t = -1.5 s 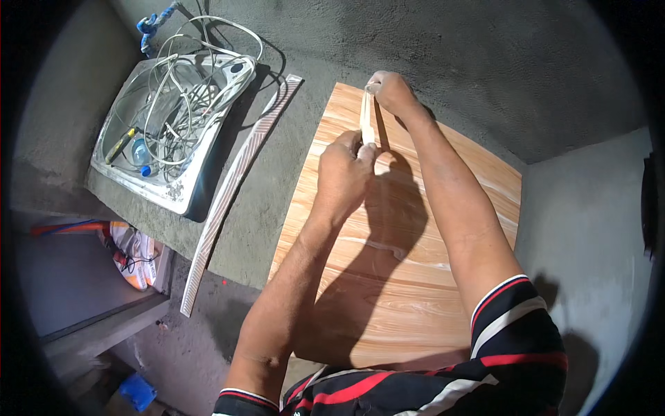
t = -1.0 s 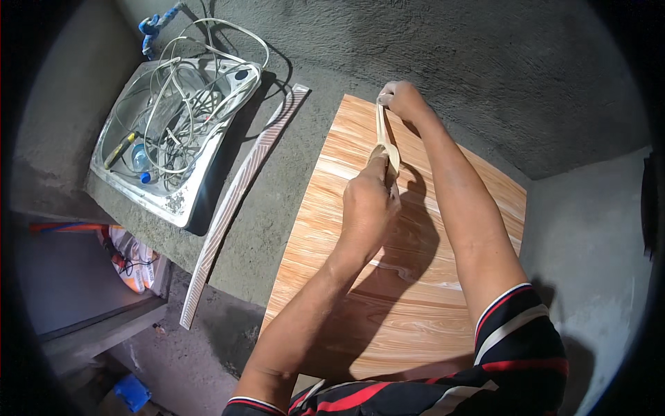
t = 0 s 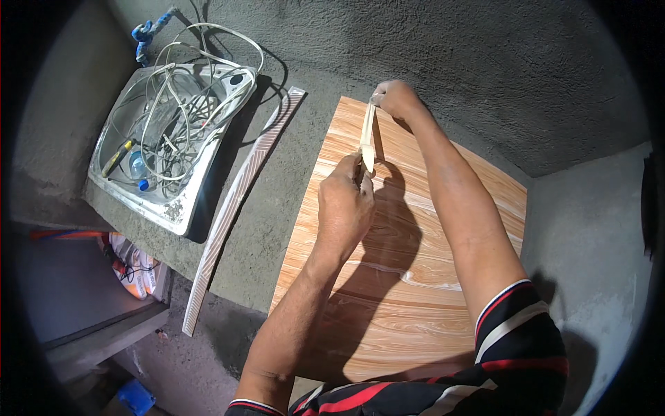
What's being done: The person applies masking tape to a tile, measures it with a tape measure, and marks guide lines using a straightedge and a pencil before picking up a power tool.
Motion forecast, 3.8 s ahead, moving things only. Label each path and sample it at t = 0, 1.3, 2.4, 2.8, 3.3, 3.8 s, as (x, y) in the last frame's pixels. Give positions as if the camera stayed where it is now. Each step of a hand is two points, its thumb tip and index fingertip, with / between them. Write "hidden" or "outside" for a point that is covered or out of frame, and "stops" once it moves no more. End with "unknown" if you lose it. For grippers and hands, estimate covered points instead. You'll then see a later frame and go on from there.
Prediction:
roll of cream masking tape: (367, 160) (365, 160) (366, 161) (366, 164) (356, 197) (352, 220)
left hand: (365, 173)/(359, 160) (359, 172)/(357, 160) (361, 179)/(358, 168) (364, 182)/(362, 177) (356, 194)/(350, 189) (351, 235)/(345, 227)

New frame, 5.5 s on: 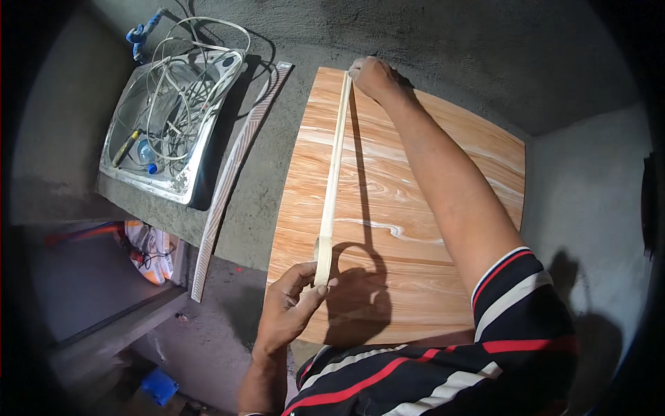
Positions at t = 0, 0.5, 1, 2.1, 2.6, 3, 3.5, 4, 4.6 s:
roll of cream masking tape: (323, 261) (316, 270) (307, 279) (313, 315) (323, 331) (319, 344) (328, 351) (337, 364) (303, 353)
left hand: (325, 287)/(324, 268) (315, 293)/(318, 274) (313, 304)/(313, 284) (315, 334)/(317, 324) (319, 347)/(317, 337) (324, 355)/(322, 346) (329, 373)/(330, 360) (332, 395)/(338, 369) (311, 366)/(308, 357)
right hand: (349, 71)/(351, 70) (343, 61)/(356, 60) (346, 63)/(359, 63) (354, 62)/(361, 61) (358, 64)/(357, 62) (360, 62)/(360, 59) (358, 64)/(358, 61) (359, 63)/(358, 59) (363, 58)/(364, 54)

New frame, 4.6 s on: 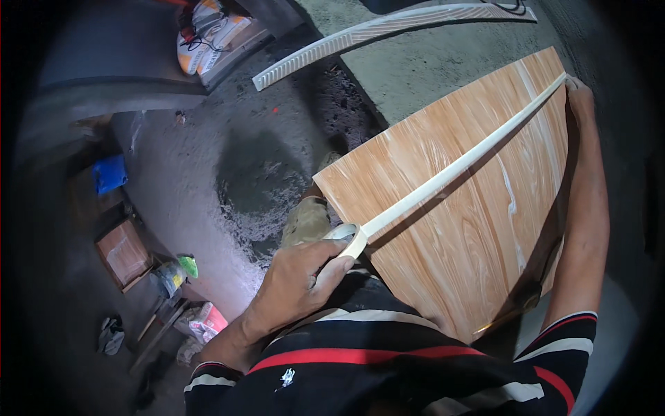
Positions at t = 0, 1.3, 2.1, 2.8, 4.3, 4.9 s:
roll of cream masking tape: (347, 242) (317, 230) (320, 217) (315, 218) (332, 213) (342, 219)
left hand: (345, 266)/(348, 251) (325, 235)/(319, 230) (329, 217)/(323, 219) (330, 213)/(332, 216) (341, 208)/(344, 203) (346, 205)/(352, 196)
right hand: (566, 75)/(565, 72) (569, 78)/(568, 73) (566, 77)/(565, 74) (564, 92)/(559, 79) (419, 200)/(416, 169) (361, 207)/(355, 179)

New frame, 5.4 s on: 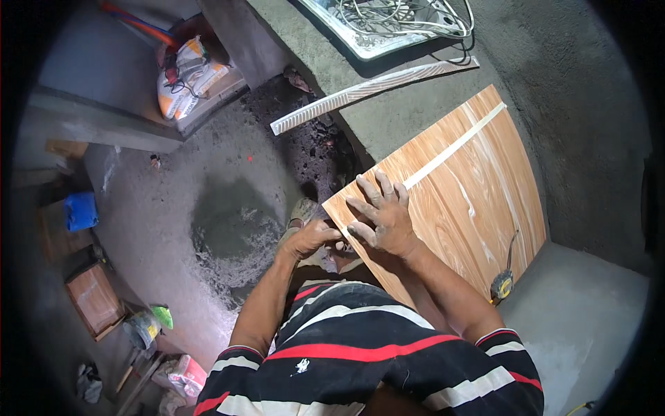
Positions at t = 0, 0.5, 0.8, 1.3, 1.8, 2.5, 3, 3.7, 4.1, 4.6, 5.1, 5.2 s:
roll of cream masking tape: (337, 242) (335, 243) (341, 252) (298, 240) (265, 231) (221, 204) (213, 223) outside outside (367, 26) stops
yellow pencil: (492, 303) (492, 303) (492, 303) (492, 303) (492, 303) (492, 303) (492, 303) (492, 303) (492, 303) (486, 311) (514, 310) (519, 299)
left hand: (340, 232)/(347, 231) (341, 235)/(347, 223) (339, 235)/(346, 223) (372, 249)/(375, 232) (261, 212)/(262, 215) (220, 183)/(218, 190) (204, 203)/(204, 210) outside outside (399, 192)/(419, 169) (468, 147)/(474, 126) (475, 135)/(478, 117)
right hand: (354, 228)/(351, 199) (352, 229)/(348, 198) (352, 229)/(348, 197) (355, 228)/(352, 198) (336, 228)/(347, 188) (457, 126)/(479, 122) (486, 101)/(499, 101) (443, 149)/(466, 144) (477, 277)/(483, 279) (467, 322)/(469, 323) (505, 299)/(501, 300) (501, 293)/(513, 287)

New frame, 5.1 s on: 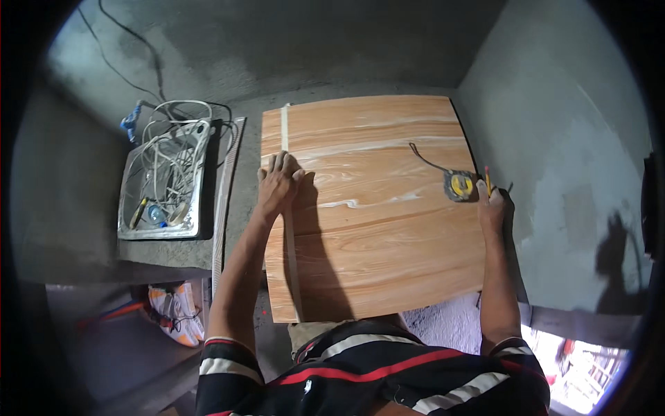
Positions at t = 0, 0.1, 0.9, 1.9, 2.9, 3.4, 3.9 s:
yellow and grey tape measure: (460, 186) (460, 186) (468, 186) (460, 180) (453, 182) (402, 190) (326, 167)
yellow pencil: (488, 184) (475, 178) (486, 189) (474, 181) (464, 165) (438, 163) (461, 114)
left hand: (299, 173)/(286, 156) (296, 156)/(284, 143) (288, 107)/(280, 106) (288, 109)/(279, 113) (377, 207)/(372, 169) (409, 208)/(400, 171) (333, 180)/(328, 160)
right hand: (476, 184)/(478, 186) (467, 186)/(467, 170) (477, 181)/(482, 173) (473, 180)/(477, 171) (459, 176)/(468, 173) (420, 175)/(419, 185) (440, 122)/(444, 132)

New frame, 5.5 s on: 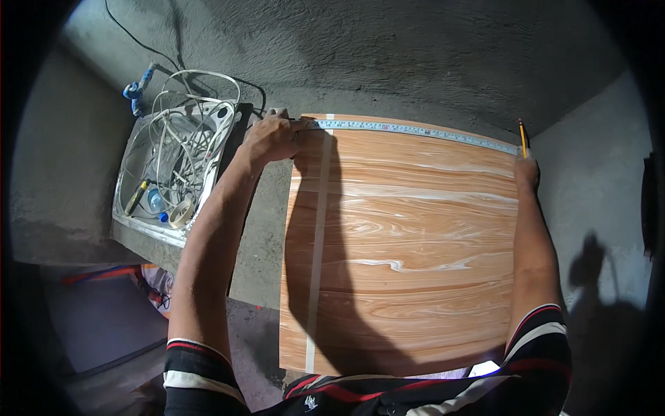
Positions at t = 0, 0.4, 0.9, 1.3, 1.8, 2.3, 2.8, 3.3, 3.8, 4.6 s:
yellow and grey tape measure: (292, 129) (287, 131) (294, 129) (295, 130) (294, 130) (294, 129) (290, 132) (284, 242) (264, 324) (277, 344)
yellow pencil: (524, 140) (525, 139) (389, 99) (361, 89) (355, 89) (355, 90) (403, 90) (574, 230) (574, 333) (529, 325)
left hand: (298, 142)/(305, 121) (293, 143)/(306, 123) (295, 144)/(307, 123) (299, 143)/(306, 120) (294, 143)/(305, 122) (294, 141)/(305, 122) (290, 145)/(305, 121) (270, 258)/(290, 225) (252, 345)/(274, 320) (274, 376)/(285, 353)
right hand: (521, 149)/(525, 149) (521, 147)/(523, 150) (356, 104)/(356, 107) (338, 107)/(342, 111) (334, 110)/(342, 112) (334, 109)/(341, 110) (372, 92)/(370, 95) (550, 209)/(545, 197) (556, 335)/(551, 330) (516, 332)/(515, 330)

